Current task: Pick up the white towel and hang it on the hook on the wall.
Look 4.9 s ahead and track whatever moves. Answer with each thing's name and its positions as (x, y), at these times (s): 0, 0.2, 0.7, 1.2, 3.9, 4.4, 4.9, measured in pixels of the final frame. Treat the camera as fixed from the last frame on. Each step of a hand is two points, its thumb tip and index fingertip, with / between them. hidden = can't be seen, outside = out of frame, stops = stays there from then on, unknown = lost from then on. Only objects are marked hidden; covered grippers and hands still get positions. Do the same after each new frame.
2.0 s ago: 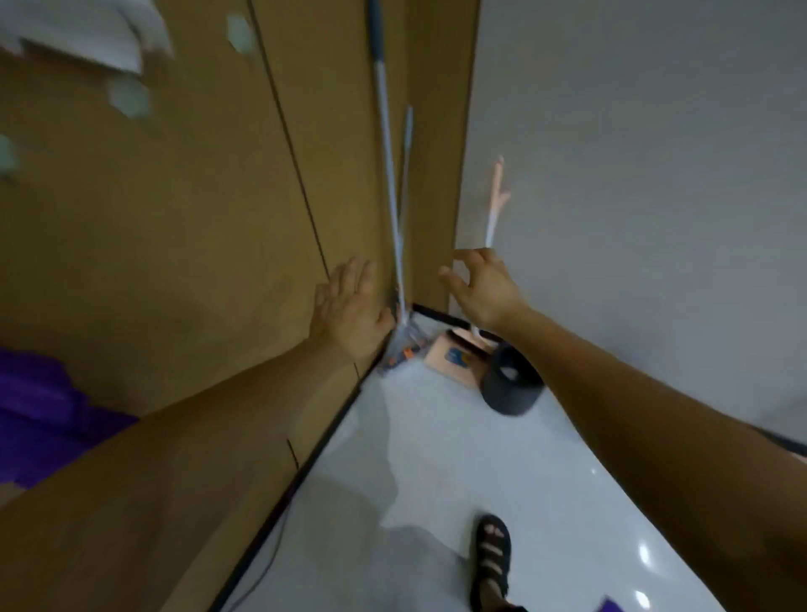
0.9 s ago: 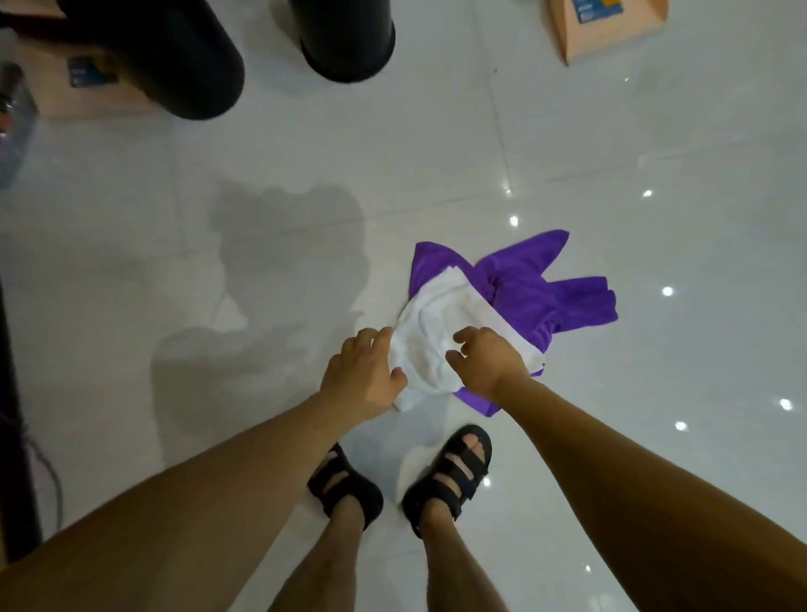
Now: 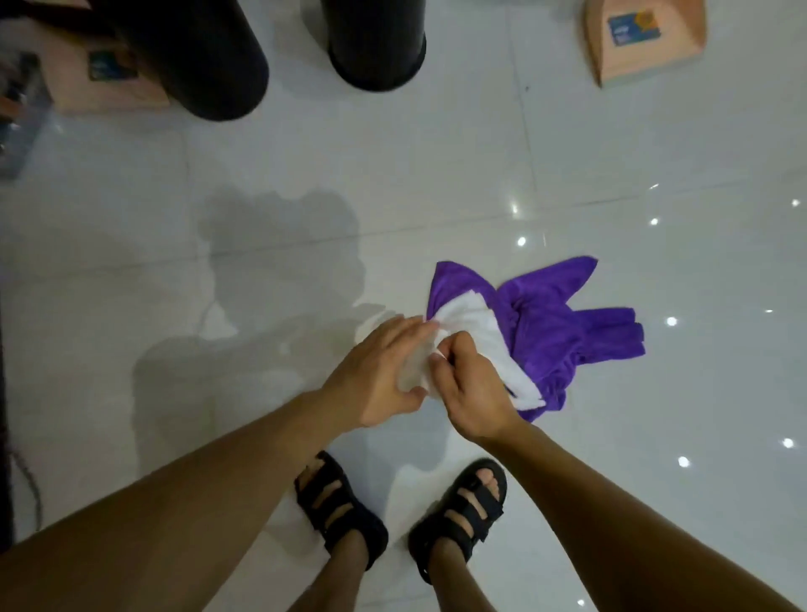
white towel: (477, 338) (411, 327) hidden hidden hidden hidden hidden
left hand: (424, 392)/(429, 328) (399, 335)/(387, 311) unknown
right hand: (434, 352)/(440, 362) (430, 243)/(453, 259) unknown

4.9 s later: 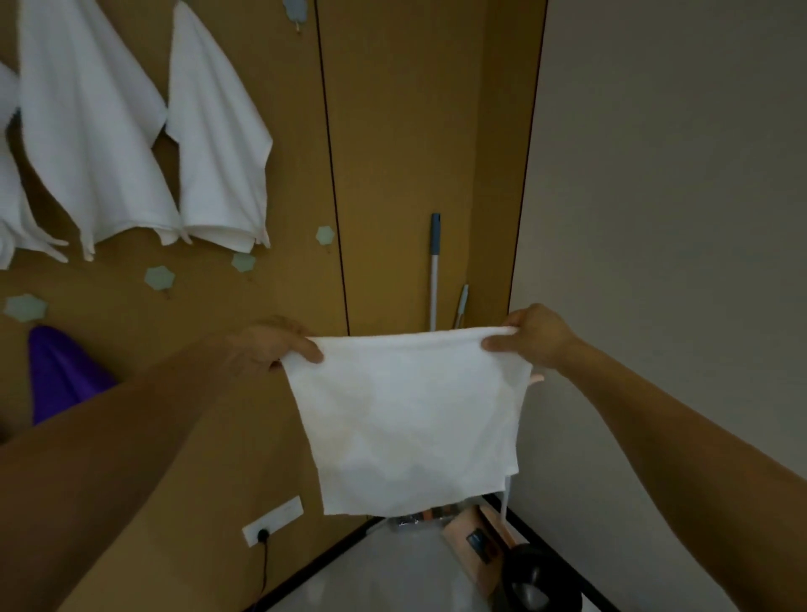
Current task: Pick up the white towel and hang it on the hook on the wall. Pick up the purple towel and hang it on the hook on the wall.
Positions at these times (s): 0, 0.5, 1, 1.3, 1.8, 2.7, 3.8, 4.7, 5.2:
white towel: (414, 419) (363, 272) (336, 197) (358, 164) (327, 121) (331, 128) (345, 140) (321, 212) (321, 212)
left hand: (323, 362)/(313, 347) (311, 220)/(306, 215) (332, 156)/(321, 162) (323, 111)/(322, 122) outside/(273, 4) (287, 52)/(280, 33) (305, 98)/(285, 76) (332, 293)/(319, 281) (429, 412)/(422, 398)
right hand: (481, 345)/(501, 346) (459, 208)/(450, 217) (360, 174)/(369, 177) (351, 117)/(365, 127) (316, 11)/(324, 26) (310, 63)/(301, 45) (325, 105)/(324, 98) (381, 275)/(390, 270) (484, 416)/(501, 411)

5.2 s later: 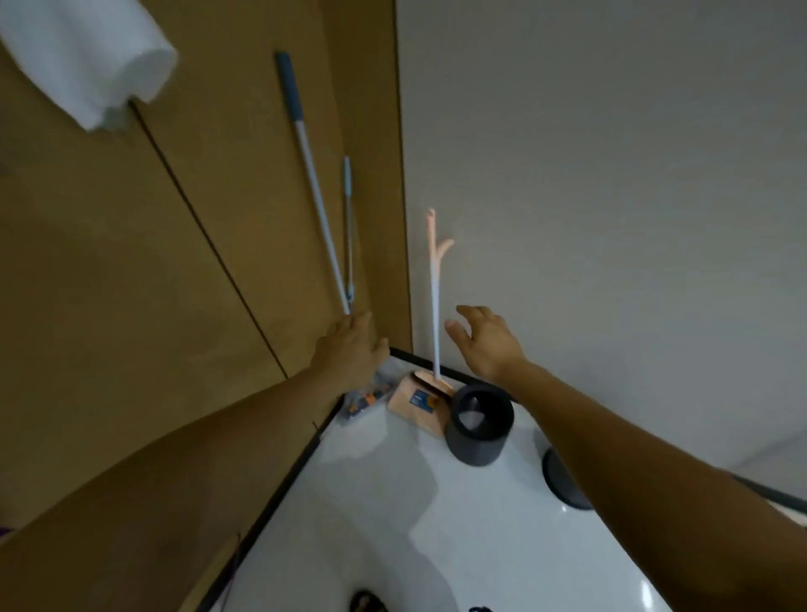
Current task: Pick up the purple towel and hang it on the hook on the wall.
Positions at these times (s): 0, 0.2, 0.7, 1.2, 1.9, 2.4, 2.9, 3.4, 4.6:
left hand: (384, 338)/(367, 322) (461, 409)/(445, 382) outside outside outside outside outside outside/(608, 601) outside
right hand: (451, 321)/(461, 307) (531, 400)/(542, 385) outside outside outside outside outside (634, 550)/(606, 550) outside

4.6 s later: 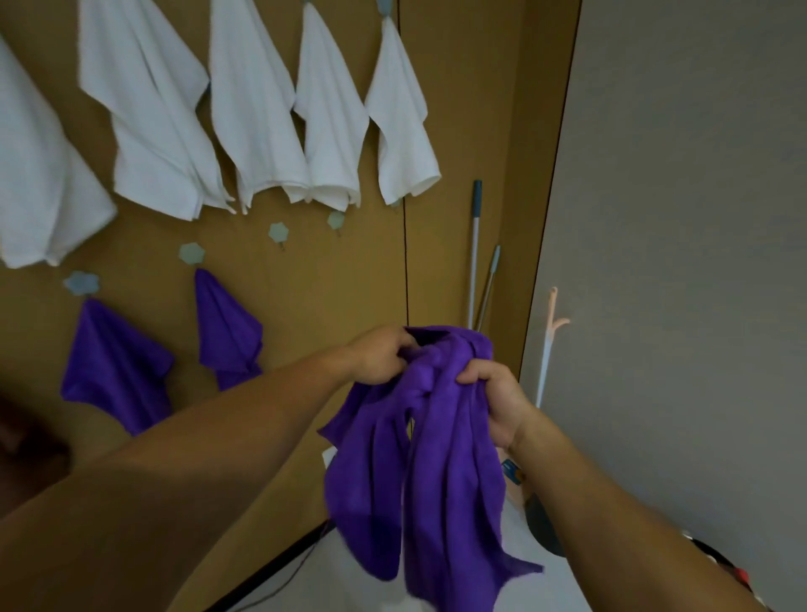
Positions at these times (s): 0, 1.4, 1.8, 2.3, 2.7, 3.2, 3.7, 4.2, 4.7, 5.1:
purple towel: (426, 454) (393, 410) (347, 446) (355, 434) (336, 428) (328, 418) (355, 432) (369, 427) (378, 380) (334, 354)
left hand: (401, 364)/(416, 362) (323, 343)/(330, 348) (279, 368)/(290, 372) (266, 368)/(268, 369) (252, 328)/(250, 333) (246, 336)/(249, 337) (259, 352)/(271, 347) (301, 395)/(285, 399) (289, 330)/(289, 326) (265, 306)/(289, 297)
right hand: (456, 381)/(424, 371) (452, 361)/(469, 375) (474, 374)/(469, 384) (446, 355)/(445, 359) (455, 367)/(460, 344) (442, 353)/(441, 352) (424, 368)/(439, 366) (426, 356)/(444, 358) (426, 302)/(408, 287) (344, 294)/(345, 295)

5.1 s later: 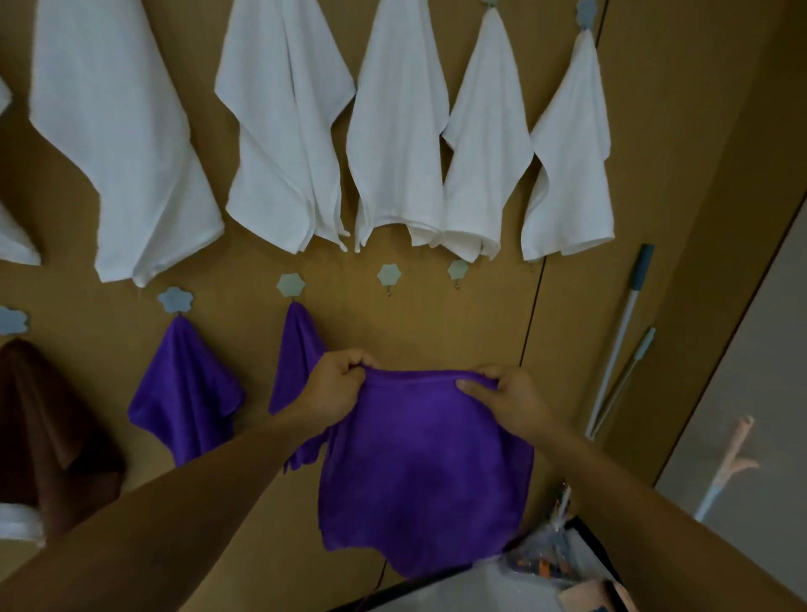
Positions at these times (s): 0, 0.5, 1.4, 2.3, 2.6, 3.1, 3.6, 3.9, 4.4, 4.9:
purple towel: (424, 464) (378, 386) (388, 368) (391, 367) stops
left hand: (353, 373)/(385, 374) (374, 299)/(373, 306) (363, 340)/(361, 351) (386, 381)/(359, 361) (388, 346)/(384, 331) (399, 435)/(379, 412) (504, 575)/(495, 541) outside unknown
right hand: (457, 385)/(457, 383) (415, 296)/(415, 308) (412, 324)/(413, 336) (411, 359)/(414, 341) (396, 344)/(395, 330) (428, 409)/(447, 384) (557, 603)/(589, 571) outside unknown

